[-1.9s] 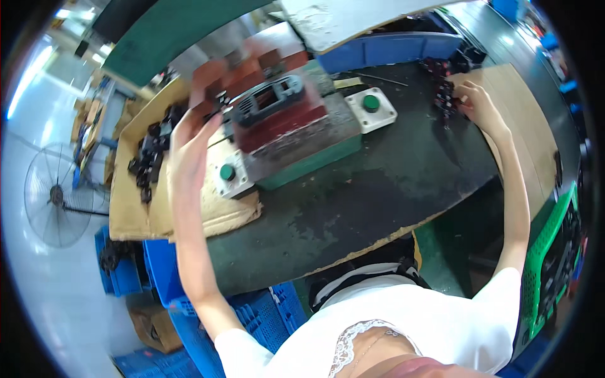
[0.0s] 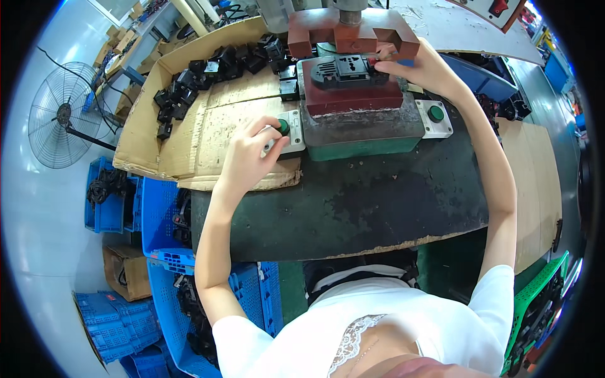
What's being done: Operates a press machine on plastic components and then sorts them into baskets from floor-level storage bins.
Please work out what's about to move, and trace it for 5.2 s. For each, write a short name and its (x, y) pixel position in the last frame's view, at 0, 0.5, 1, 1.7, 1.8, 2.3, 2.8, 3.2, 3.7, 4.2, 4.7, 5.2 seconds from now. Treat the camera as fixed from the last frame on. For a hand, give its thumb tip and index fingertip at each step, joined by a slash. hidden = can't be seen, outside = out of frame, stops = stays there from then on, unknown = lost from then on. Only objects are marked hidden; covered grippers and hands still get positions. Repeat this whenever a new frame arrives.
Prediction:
black oval plastic housing: (348, 71) (348, 71) (348, 71) (348, 71) (348, 71) (345, 71) (297, 127) (275, 150) (200, 175) (139, 220) hidden hidden
black oval plastic housing: (557, 234) (557, 234) (557, 234) (557, 234) (561, 207) (553, 135) (463, 110) (392, 120) (376, 135) (349, 148) (335, 106) (351, 77)
black square socket insert: (352, 66) (352, 66) (352, 66) (352, 66) (352, 66) (348, 69) (299, 132) (273, 148) (196, 177) (138, 219) hidden hidden
red rocker switch: (373, 61) (368, 65) (368, 65) (368, 65) (368, 65) (373, 66) (328, 126) (301, 135) (214, 165) (141, 207) hidden hidden
left hand: (283, 143)/(275, 140) (284, 138)/(281, 125) (274, 136)/(275, 130) (296, 87)/(297, 62) (327, 92)/(322, 58) (332, 98)/(323, 60) (298, 141)/(283, 113) (287, 171)/(259, 128) (216, 191)/(180, 156) (149, 229)/(126, 217) (152, 175)/(154, 155) (177, 120)/(179, 103)
right hand: (381, 68)/(376, 57) (439, 121)/(434, 102) (441, 142)/(439, 118) (552, 221)/(558, 221) (549, 211)/(553, 212) (528, 126)/(532, 129) (468, 113)/(480, 94) (404, 144)/(395, 84) (371, 143)/(382, 102) (364, 169)/(384, 88) (343, 117)/(356, 94) (360, 100)/(362, 70)

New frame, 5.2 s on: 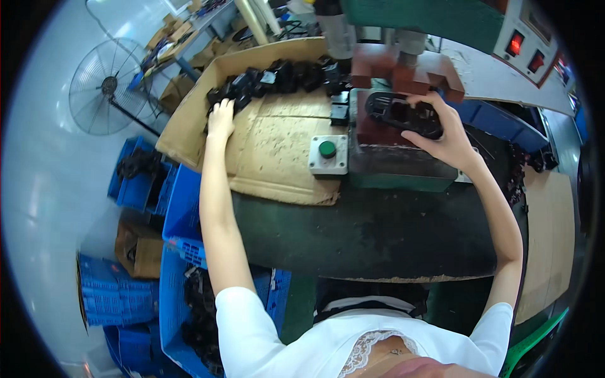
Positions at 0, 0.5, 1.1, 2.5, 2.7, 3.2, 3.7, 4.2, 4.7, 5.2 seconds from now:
black square socket insert: hidden (268, 78) (392, 98) (404, 102) stops
red rocker switch: hidden hidden hidden hidden hidden (505, 148) (495, 145) (422, 99) (414, 101) (415, 102)
left hand: (228, 117)/(232, 101) (278, 83)/(266, 70) (392, 103)/(383, 84) (394, 113)/(401, 100) (389, 112)/(397, 95) (332, 149)/(332, 141) (332, 154)/(326, 148) (335, 157)/(329, 151) stops
right hand: (408, 135)/(415, 108) (415, 125)/(408, 89) (517, 136)/(514, 132) (507, 196)/(508, 185) (504, 189)/(509, 180) (495, 161)/(497, 143) (496, 151)/(493, 133) (429, 107)/(432, 95) stops

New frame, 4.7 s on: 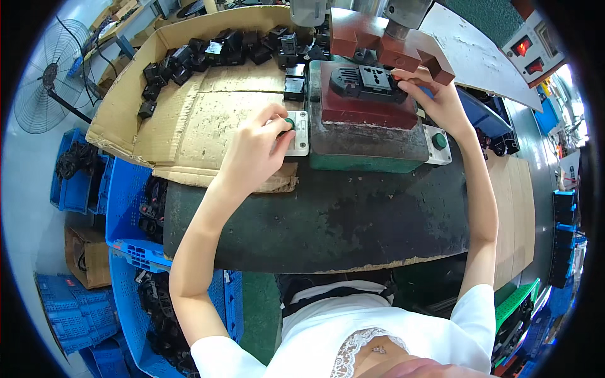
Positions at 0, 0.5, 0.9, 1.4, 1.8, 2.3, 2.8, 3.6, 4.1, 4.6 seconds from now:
black oval plastic housing: (369, 83) (369, 83) (369, 83) (369, 83) (369, 83) (369, 83) (369, 83) (360, 79) (347, 117) (324, 136)
black square socket insert: (374, 77) (374, 77) (374, 77) (374, 77) (374, 77) (374, 77) (374, 77) (375, 80) (359, 118) (330, 137)
red rocker switch: (395, 78) (394, 79) (399, 83) (399, 83) (399, 83) (399, 83) (399, 83) (404, 81) (402, 125) (374, 131)
left hand: (290, 135)/(285, 132) (289, 136)/(284, 132) (287, 137)/(285, 129) (289, 136)/(287, 127) (293, 137)/(284, 132) (288, 132)/(280, 132) (281, 113)/(282, 103) (346, 98)/(335, 65) (330, 134)/(325, 91) (316, 166)/(303, 111)
right hand: (405, 84)/(397, 74) (401, 83)/(398, 75) (422, 88)/(426, 80) (447, 150)/(452, 139) (445, 151)/(447, 139) (485, 152)/(486, 144) (526, 260)/(531, 263) (511, 191)/(512, 193) (500, 138)/(497, 143) (499, 146)/(498, 145)

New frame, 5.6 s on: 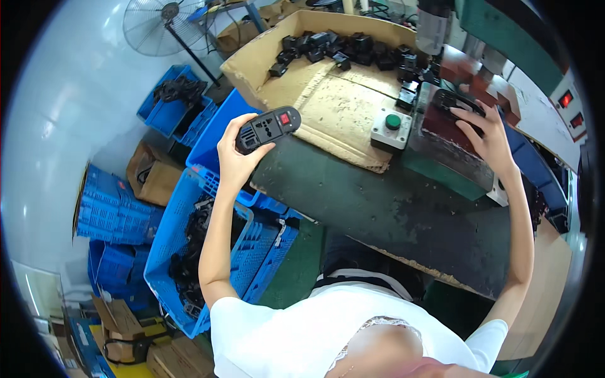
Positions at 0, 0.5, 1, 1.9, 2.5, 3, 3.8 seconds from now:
black oval plastic housing: (268, 129) (246, 138) (247, 140) (237, 142) hidden hidden hidden
black square socket insert: (268, 129) (246, 137) (247, 139) (236, 141) hidden hidden hidden
black square socket insert: hidden hidden hidden hidden hidden (329, 55) (347, 59)
red rocker switch: (285, 118) (259, 127) (261, 129) (248, 132) hidden hidden hidden
left hand: (271, 145)/(257, 118) (249, 152)/(233, 130) (250, 154)/(234, 132) (238, 154)/(225, 132) (327, 66)/(332, 50) (352, 70)/(329, 51) (353, 59)/(345, 56)
right hand: (465, 124)/(458, 108) (465, 122)/(458, 104) (477, 134)/(483, 104) (539, 167)/(535, 158) (522, 163)/(518, 161) (535, 164)/(532, 165) (521, 224)/(525, 211)

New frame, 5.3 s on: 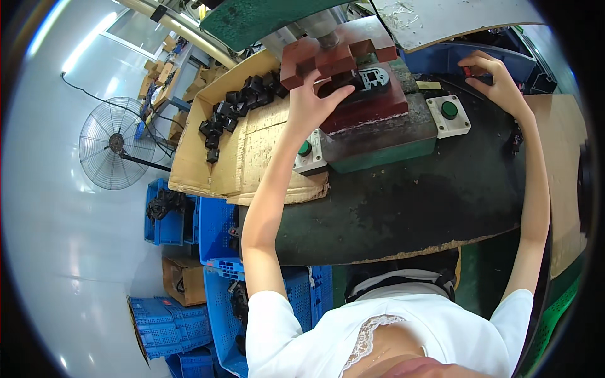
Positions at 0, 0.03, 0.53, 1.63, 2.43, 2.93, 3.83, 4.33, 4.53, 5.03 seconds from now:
black oval plastic housing: (354, 83) (354, 83) (354, 83) (354, 83) (354, 83) (354, 83) (354, 83) (354, 83) (351, 83) (337, 116)
black square socket insert: (344, 80) (345, 80) (352, 78) (351, 82) (351, 82) (351, 82) (351, 82) (351, 82) (353, 80) (336, 116)
red rocker switch: (467, 71) (467, 72) (466, 67) (388, 62) (369, 72) (371, 75) (371, 75) (371, 75) (373, 74) (362, 109)
left hand: (346, 86)/(337, 69) (349, 87)/(340, 70) (355, 91)/(351, 71) (310, 146)/(309, 140) (314, 151)/(310, 151) (316, 150)/(311, 137) (319, 154)/(313, 147) (342, 109)/(322, 82) (348, 103)/(333, 72) (336, 142)/(316, 96)
right hand: (474, 81)/(463, 66) (474, 81)/(463, 66) (470, 76)/(464, 56) (403, 68)/(400, 53) (391, 73)/(383, 66) (459, 112)/(450, 97) (455, 116)/(447, 87) (455, 118)/(448, 89) (454, 118)/(448, 92) (455, 119)/(450, 95)

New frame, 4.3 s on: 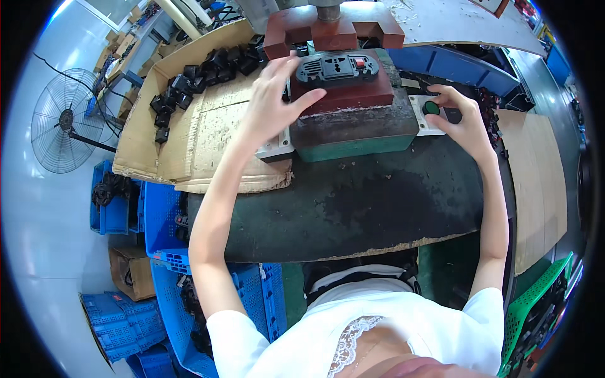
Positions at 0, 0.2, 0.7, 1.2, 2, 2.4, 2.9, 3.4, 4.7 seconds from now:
black oval plastic housing: (337, 69) (332, 67) (319, 97) (183, 186) (147, 240) hidden hidden hidden hidden
black square socket insert: (337, 66) (336, 63) (320, 97) (177, 189) (143, 240) hidden hidden hidden hidden
red rocker switch: (360, 62) (360, 60) (353, 93) (186, 175) (139, 228) hidden hidden hidden hidden
left hand: (317, 93)/(299, 60) (324, 87)/(311, 53) (309, 127)/(296, 74) (210, 196)/(163, 171) (153, 247)/(141, 246) (129, 245)/(117, 246) (335, 277)/(339, 266) (421, 344)/(428, 334) outside/(431, 373)
right hand: (434, 118)/(431, 90) (432, 119)/(431, 93) (434, 119)/(432, 96) (432, 109)/(431, 94) (434, 106)/(433, 94) (434, 107)/(433, 94) (434, 110)/(430, 96) (456, 90)/(445, 77) unknown

